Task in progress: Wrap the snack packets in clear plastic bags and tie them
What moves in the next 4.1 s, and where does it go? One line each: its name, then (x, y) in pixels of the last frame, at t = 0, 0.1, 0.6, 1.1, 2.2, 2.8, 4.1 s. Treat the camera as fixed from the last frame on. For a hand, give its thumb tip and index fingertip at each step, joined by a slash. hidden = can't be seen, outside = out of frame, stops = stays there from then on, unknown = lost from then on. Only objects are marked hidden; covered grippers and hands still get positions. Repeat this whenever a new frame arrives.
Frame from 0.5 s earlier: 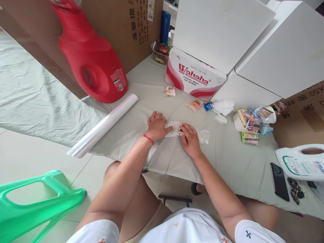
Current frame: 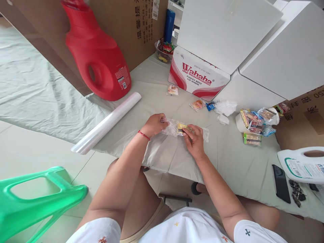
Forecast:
yellow snack packet in clear plastic wrap: (182, 128) (182, 129) (189, 132) (190, 133) (194, 132) (184, 133) (190, 131)
left hand: (169, 124)/(165, 124) (171, 123)/(166, 123) (187, 127)/(191, 128) (186, 133)/(193, 124) (191, 134)/(192, 127) (186, 128)/(186, 121) (196, 130)/(190, 129)
right hand: (185, 134)/(181, 129) (184, 134)/(181, 129) (185, 135)/(193, 120) (193, 130)/(190, 128) unknown

